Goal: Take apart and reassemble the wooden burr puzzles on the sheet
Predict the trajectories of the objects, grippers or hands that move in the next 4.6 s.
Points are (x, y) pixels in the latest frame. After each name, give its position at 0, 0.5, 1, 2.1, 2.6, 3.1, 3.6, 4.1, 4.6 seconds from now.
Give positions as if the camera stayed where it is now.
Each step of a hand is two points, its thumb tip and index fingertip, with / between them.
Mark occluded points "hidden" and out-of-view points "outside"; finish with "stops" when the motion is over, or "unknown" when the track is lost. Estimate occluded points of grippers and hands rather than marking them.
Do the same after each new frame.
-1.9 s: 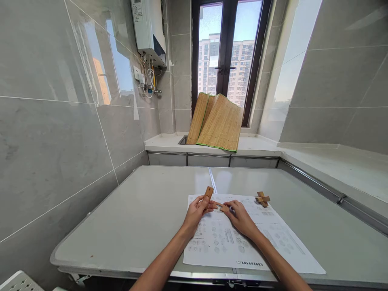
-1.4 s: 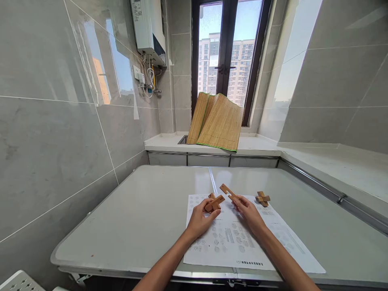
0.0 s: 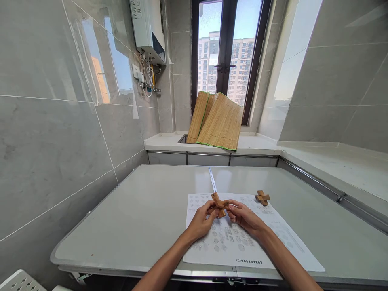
dark wooden cross puzzle: (219, 205) (218, 207) (219, 209) (231, 195) (247, 193) (249, 197) stops
left hand: (219, 211)/(223, 207) (217, 209)/(219, 204) (225, 220)/(219, 196) (218, 208)/(216, 203) (218, 212)/(219, 212) (219, 213)/(220, 215) stops
right hand: (229, 206)/(223, 205) (227, 210)/(221, 209) (226, 213)/(222, 211) (235, 197)/(236, 198) (240, 195)/(242, 196) (225, 210)/(223, 212) stops

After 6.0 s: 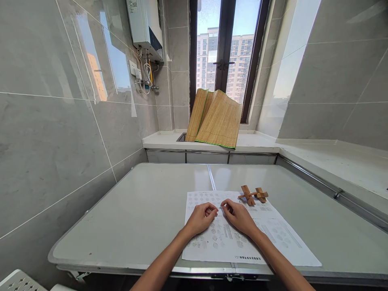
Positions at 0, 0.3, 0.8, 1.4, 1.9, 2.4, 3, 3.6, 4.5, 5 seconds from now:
light wooden burr puzzle: (261, 195) (261, 195) (260, 194) (261, 194) (260, 181) (233, 185) (215, 208) stops
left hand: (217, 211)/(220, 213) (217, 211)/(219, 214) (217, 212)/(219, 214) (217, 212)/(219, 214) (217, 212)/(219, 214) (217, 210)/(218, 210) (223, 219)/(219, 201) (226, 222)/(221, 207) (225, 223)/(218, 208) (225, 220)/(218, 207)
right hand: (224, 207)/(222, 208) (239, 194)/(238, 193) (259, 196)/(262, 191) (258, 198)/(258, 193) (258, 193)/(263, 181) (240, 195)/(238, 185) (228, 212)/(221, 209) (224, 217)/(218, 215) (225, 218)/(223, 211) (224, 214)/(219, 207)

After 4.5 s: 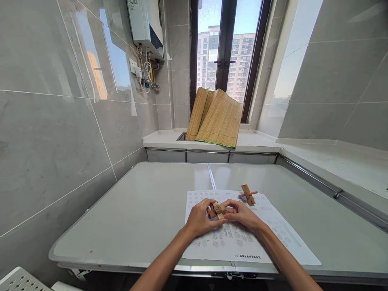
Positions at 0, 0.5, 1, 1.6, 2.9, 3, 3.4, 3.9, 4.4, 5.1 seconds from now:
light wooden burr puzzle: (216, 210) (215, 209) (215, 210) (215, 213) (215, 204) (215, 204) (214, 205) (214, 206) (212, 210) (196, 198)
left hand: (226, 222)/(218, 207) (225, 218)/(218, 206) (226, 219)/(222, 208) (228, 224)/(223, 213) (209, 210)/(208, 199) (209, 209)/(208, 199) (208, 208)/(204, 197) (212, 214)/(207, 197) (221, 224)/(213, 198) (203, 202)/(195, 191)
right hand: (225, 217)/(223, 210) (224, 213)/(220, 206) (224, 211)/(221, 207) (223, 213)/(219, 209) (225, 201)/(226, 200) (225, 202)/(225, 201) (224, 203)/(224, 202) (220, 210)/(222, 203) (220, 209)/(217, 208) (221, 207)/(219, 207)

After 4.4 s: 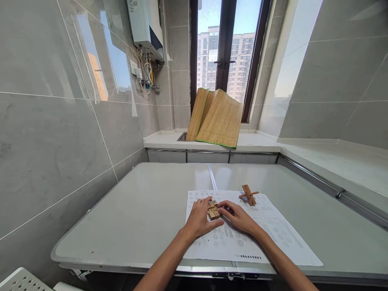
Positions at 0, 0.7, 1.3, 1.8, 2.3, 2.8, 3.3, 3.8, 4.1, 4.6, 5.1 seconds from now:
dark wooden cross puzzle: (249, 195) (249, 195) (249, 195) (248, 191) (245, 192) (228, 196) (219, 213) (218, 213) (217, 213) stops
light wooden burr puzzle: (213, 210) (197, 199) (191, 199) stops
left hand: (222, 225)/(214, 198) (203, 202)/(196, 191) (209, 205)/(209, 196) (207, 205)/(209, 199) (207, 206)/(209, 199) (215, 210)/(214, 198) (226, 231)/(221, 201) (226, 229)/(220, 201) (226, 230)/(220, 202) (225, 224)/(216, 197) (227, 223)/(216, 202)
right hand: (221, 209)/(218, 209) (222, 207)/(220, 207) (226, 201)/(225, 205) (239, 196)/(243, 188) (239, 195)/(241, 188) (236, 192)/(238, 206) (224, 206)/(227, 217) (224, 208)/(222, 211) (224, 209)/(222, 211) (227, 204)/(219, 204) (222, 209)/(220, 209)

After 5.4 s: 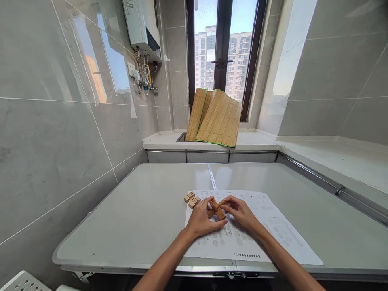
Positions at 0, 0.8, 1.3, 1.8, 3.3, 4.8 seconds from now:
left hand: (225, 224)/(216, 199) (221, 220)/(218, 195) (219, 219)/(219, 195) (216, 218)/(218, 196) (212, 208)/(218, 205) (213, 211)/(213, 211)
right hand: (222, 206)/(221, 206) (225, 205)/(219, 198) (222, 214)/(219, 193) (219, 220)/(220, 194) (221, 214)/(220, 200) (219, 215)/(222, 214)

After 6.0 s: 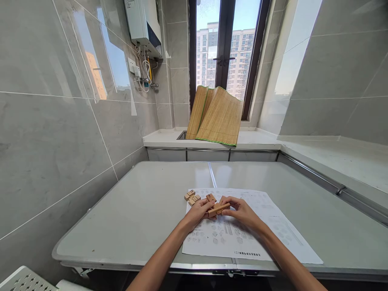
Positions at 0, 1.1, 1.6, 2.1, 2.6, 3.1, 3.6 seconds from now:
dark wooden cross puzzle: (210, 201) (211, 202) (212, 202) (212, 202) (208, 203) (213, 211) (211, 208)
dark notched wooden slat: (219, 209) (217, 212) (220, 210) (221, 210) (223, 215) (229, 209) (224, 206)
left hand: (216, 201)/(217, 205) (212, 196)/(210, 208) (212, 196)/(213, 207) (212, 195)/(213, 205) (206, 191)/(206, 203) (214, 206)/(212, 200) (221, 223)/(214, 201)
right hand: (222, 212)/(222, 209) (223, 213)/(218, 211) (222, 213)/(225, 210) (223, 214)/(226, 211) (225, 208)/(224, 210) (229, 197)/(229, 196) (224, 203)/(222, 196)

